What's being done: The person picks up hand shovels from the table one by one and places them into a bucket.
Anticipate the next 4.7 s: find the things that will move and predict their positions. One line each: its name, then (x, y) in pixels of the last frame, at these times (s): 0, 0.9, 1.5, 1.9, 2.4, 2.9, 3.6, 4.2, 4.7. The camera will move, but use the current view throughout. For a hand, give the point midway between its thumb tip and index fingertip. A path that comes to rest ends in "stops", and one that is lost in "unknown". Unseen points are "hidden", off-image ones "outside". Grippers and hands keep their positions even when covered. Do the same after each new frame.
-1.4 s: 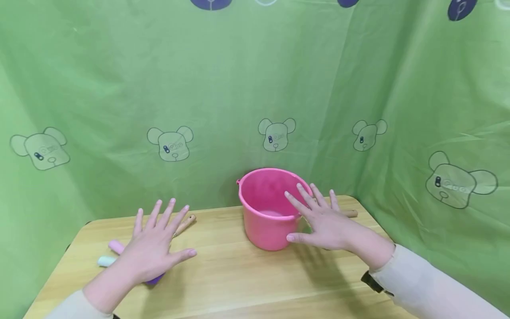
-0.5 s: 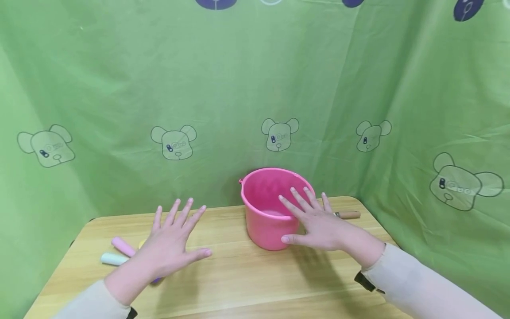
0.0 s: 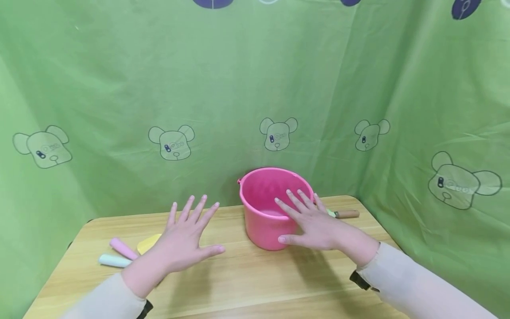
left hand: (234, 223) (258, 220) (262, 216) (267, 212) unknown

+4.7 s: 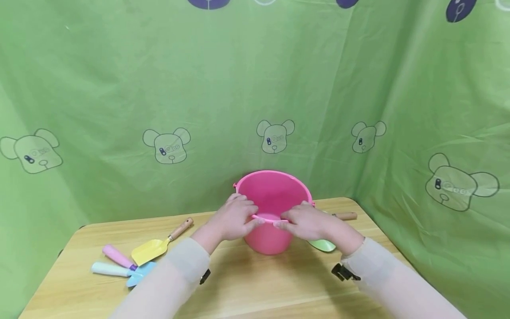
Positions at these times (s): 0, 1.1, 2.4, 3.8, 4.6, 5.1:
pink plastic bucket: (272, 212) (265, 215) (251, 215) (241, 216) (238, 217) (237, 219)
left hand: (273, 218) (264, 224) (250, 226) (239, 228) (237, 230) (236, 234)
right hand: (290, 225) (284, 229) (271, 231) (261, 232) (259, 234) (260, 237)

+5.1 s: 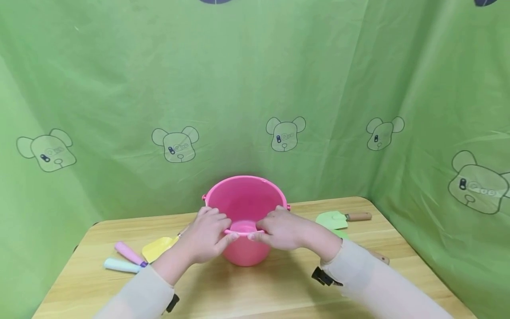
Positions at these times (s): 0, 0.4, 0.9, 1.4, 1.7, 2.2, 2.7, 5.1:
left hand: (245, 234) (245, 238) (245, 243) (244, 246) (243, 246) (246, 240) (217, 206) (207, 226)
right hand: (269, 238) (270, 242) (271, 246) (271, 249) stops

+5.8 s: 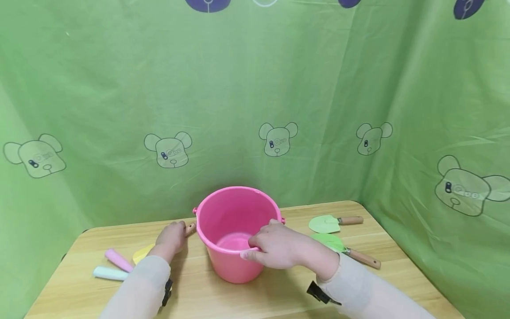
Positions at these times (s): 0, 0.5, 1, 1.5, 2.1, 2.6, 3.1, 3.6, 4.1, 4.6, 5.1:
yellow shovel with wooden handle: (160, 247) (161, 244) (160, 240) (163, 239) (168, 238) (174, 237) (178, 238) (180, 231) (176, 217) (178, 204) (188, 193)
left hand: (200, 231) (196, 226) (196, 221) (194, 215) (195, 216) (193, 216) (197, 217) (197, 212) (193, 197) (195, 179) (206, 170)

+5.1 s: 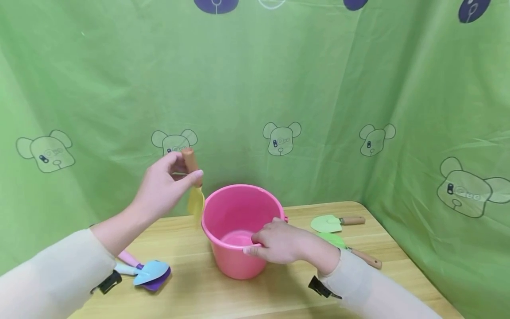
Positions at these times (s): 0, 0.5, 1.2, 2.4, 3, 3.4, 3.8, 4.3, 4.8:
yellow shovel with wooden handle: (195, 190) (210, 188) (228, 200) (241, 228) (240, 234) (246, 235) (249, 234) (253, 236) (254, 236)
left hand: (212, 168) (226, 167) (245, 182) (260, 213) (259, 224) (264, 224) (268, 224) (274, 225) (276, 227)

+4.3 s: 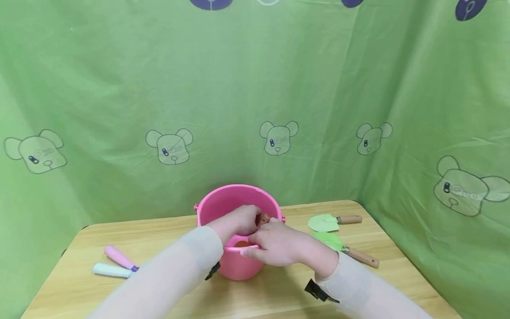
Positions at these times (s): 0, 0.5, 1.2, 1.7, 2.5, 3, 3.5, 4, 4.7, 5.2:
left hand: (271, 226) (274, 227) (273, 227) (273, 227) (272, 226) (270, 228) (269, 229) (267, 229) (265, 216) (253, 202)

